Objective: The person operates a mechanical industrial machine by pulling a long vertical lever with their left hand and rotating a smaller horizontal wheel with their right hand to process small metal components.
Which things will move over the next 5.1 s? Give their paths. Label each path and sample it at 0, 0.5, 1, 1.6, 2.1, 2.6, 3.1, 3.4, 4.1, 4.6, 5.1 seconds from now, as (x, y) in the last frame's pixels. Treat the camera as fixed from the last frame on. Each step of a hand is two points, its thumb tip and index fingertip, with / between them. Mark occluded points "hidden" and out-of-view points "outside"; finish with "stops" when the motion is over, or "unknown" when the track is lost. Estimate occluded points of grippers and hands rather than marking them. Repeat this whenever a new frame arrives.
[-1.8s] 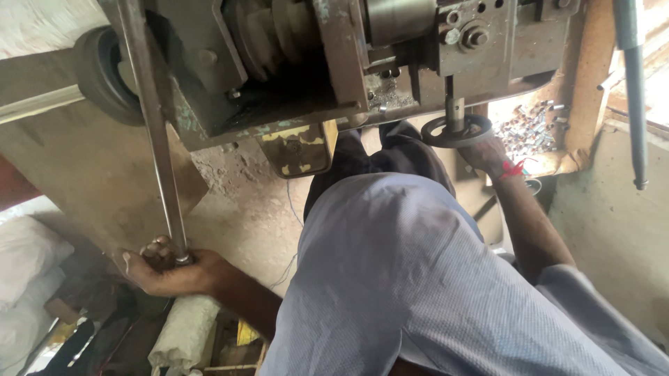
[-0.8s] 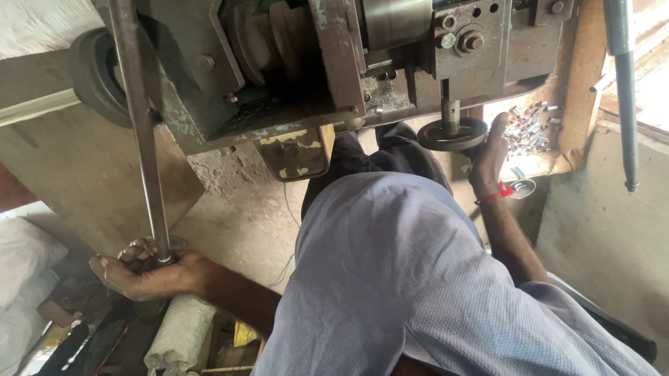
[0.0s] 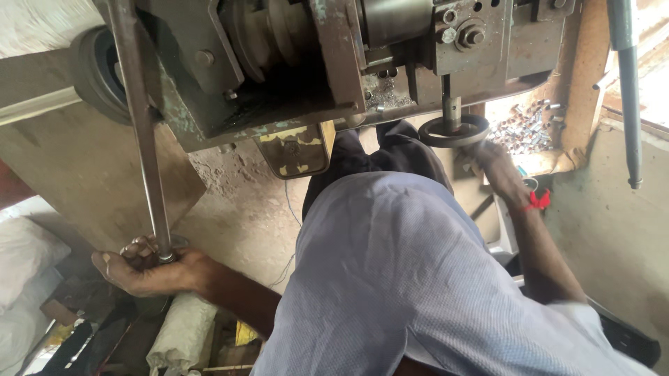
left hand: (110, 263)/(96, 248) (126, 262)/(99, 258) (106, 266)/(92, 251) (107, 265)/(93, 252) (108, 269)/(94, 251) (125, 271)/(114, 253) (105, 264)/(92, 253) (107, 266)/(91, 252) (108, 264)/(94, 251) (137, 273)/(116, 261) (103, 270)/(95, 255)
right hand: (465, 149)/(454, 145) (423, 142)/(426, 139) (443, 147)/(439, 144) (514, 115)/(469, 125) (459, 133)/(453, 133) (445, 133)/(445, 128) (433, 148)/(431, 141) (506, 123)/(470, 127) (439, 142)/(435, 145) (428, 140)/(432, 138) (454, 148)/(451, 131)

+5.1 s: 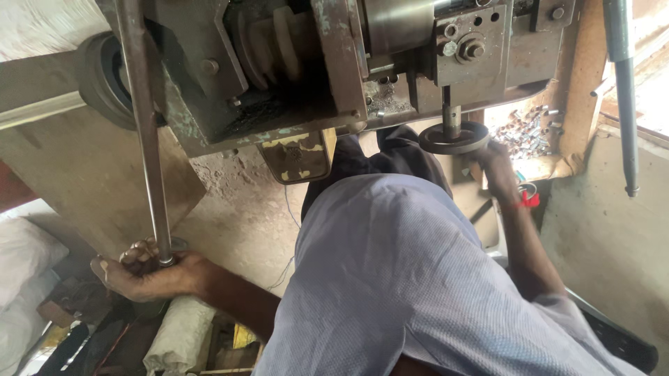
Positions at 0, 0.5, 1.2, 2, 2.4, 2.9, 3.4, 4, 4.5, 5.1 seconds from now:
right hand: (452, 152)/(449, 135) (507, 125)/(468, 130) (431, 138)/(433, 143) (434, 156)/(437, 145) (430, 154)/(437, 151) (510, 120)/(468, 130) (460, 141)/(452, 136) (431, 156)/(437, 146) (460, 141)/(448, 144) (508, 118)/(469, 129)

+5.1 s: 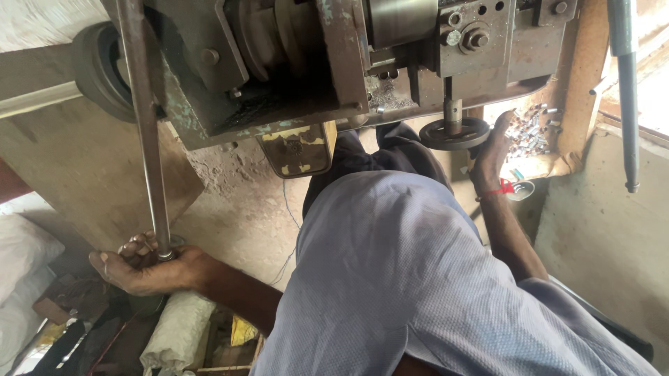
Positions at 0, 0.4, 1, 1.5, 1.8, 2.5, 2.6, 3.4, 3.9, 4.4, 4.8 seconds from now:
left hand: (109, 263)/(93, 244) (110, 263)/(94, 243) (119, 263)/(104, 253) (111, 265)/(99, 242) (112, 263)/(102, 242) (107, 262)/(94, 245) (105, 261)/(91, 245) (104, 264)/(94, 245) (105, 265)/(93, 247) (122, 268)/(107, 250) (126, 259)/(104, 251)
right hand: (511, 118)/(472, 128) (450, 133)/(446, 132) (430, 142)/(430, 137) (447, 145)/(440, 152) (514, 121)/(474, 126) (429, 144)/(429, 144) (440, 138)/(439, 133) (463, 154)/(448, 153) (498, 128)/(466, 131) (513, 117)/(470, 126) (443, 132)/(439, 127)

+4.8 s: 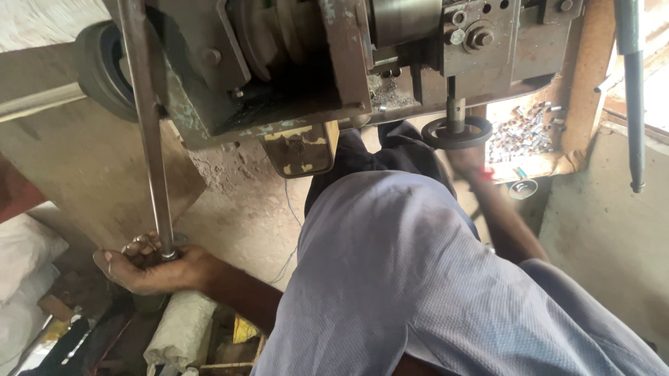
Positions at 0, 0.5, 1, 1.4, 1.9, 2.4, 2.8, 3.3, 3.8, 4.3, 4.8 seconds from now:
left hand: (129, 259)/(107, 251) (129, 269)/(123, 248) (110, 264)/(99, 246) (111, 263)/(100, 245) (113, 263)/(102, 248) (122, 268)/(109, 249) (121, 266)/(113, 249) (108, 262)/(97, 249) (109, 261)/(100, 248) (114, 263)/(102, 244) (111, 261)/(102, 243)
right hand: (444, 130)/(440, 125) (448, 135)/(449, 133) (448, 139)/(445, 131) (518, 122)/(476, 125) (514, 117)/(474, 130) (466, 146)/(455, 143) (442, 136)/(443, 136) (436, 145)/(436, 133) (517, 118)/(474, 126) (469, 136)/(458, 144) (446, 163)/(435, 151)

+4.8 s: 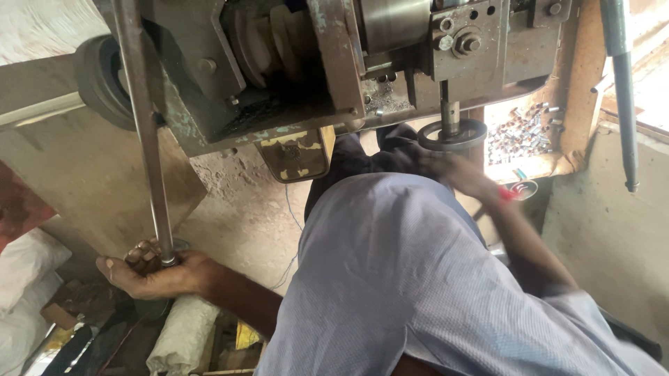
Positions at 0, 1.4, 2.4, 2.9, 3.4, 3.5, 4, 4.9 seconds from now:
left hand: (109, 267)/(101, 249) (112, 267)/(99, 256) (132, 273)/(114, 254) (107, 266)/(96, 255) stops
right hand: (443, 163)/(432, 152) (514, 115)/(472, 122) (445, 135)/(440, 130) (435, 147)/(436, 144) (512, 116)/(472, 121) (514, 116)/(475, 121) (432, 142)/(426, 136) (460, 153)/(448, 147)

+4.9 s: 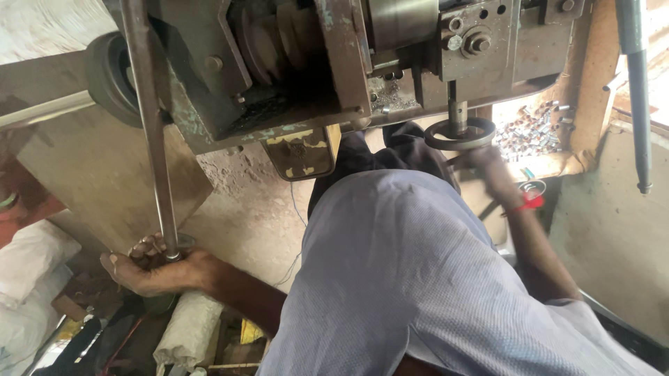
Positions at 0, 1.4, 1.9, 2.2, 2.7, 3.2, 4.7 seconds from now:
left hand: (113, 260)/(103, 249) (118, 264)/(106, 245) (132, 265)/(120, 248) (112, 261)/(102, 245) stops
right hand: (465, 152)/(454, 146) (453, 133)/(450, 134) (449, 135)/(450, 128) (460, 149)/(457, 134) (512, 123)/(473, 127) (500, 120)/(469, 131) (475, 132)/(454, 142)

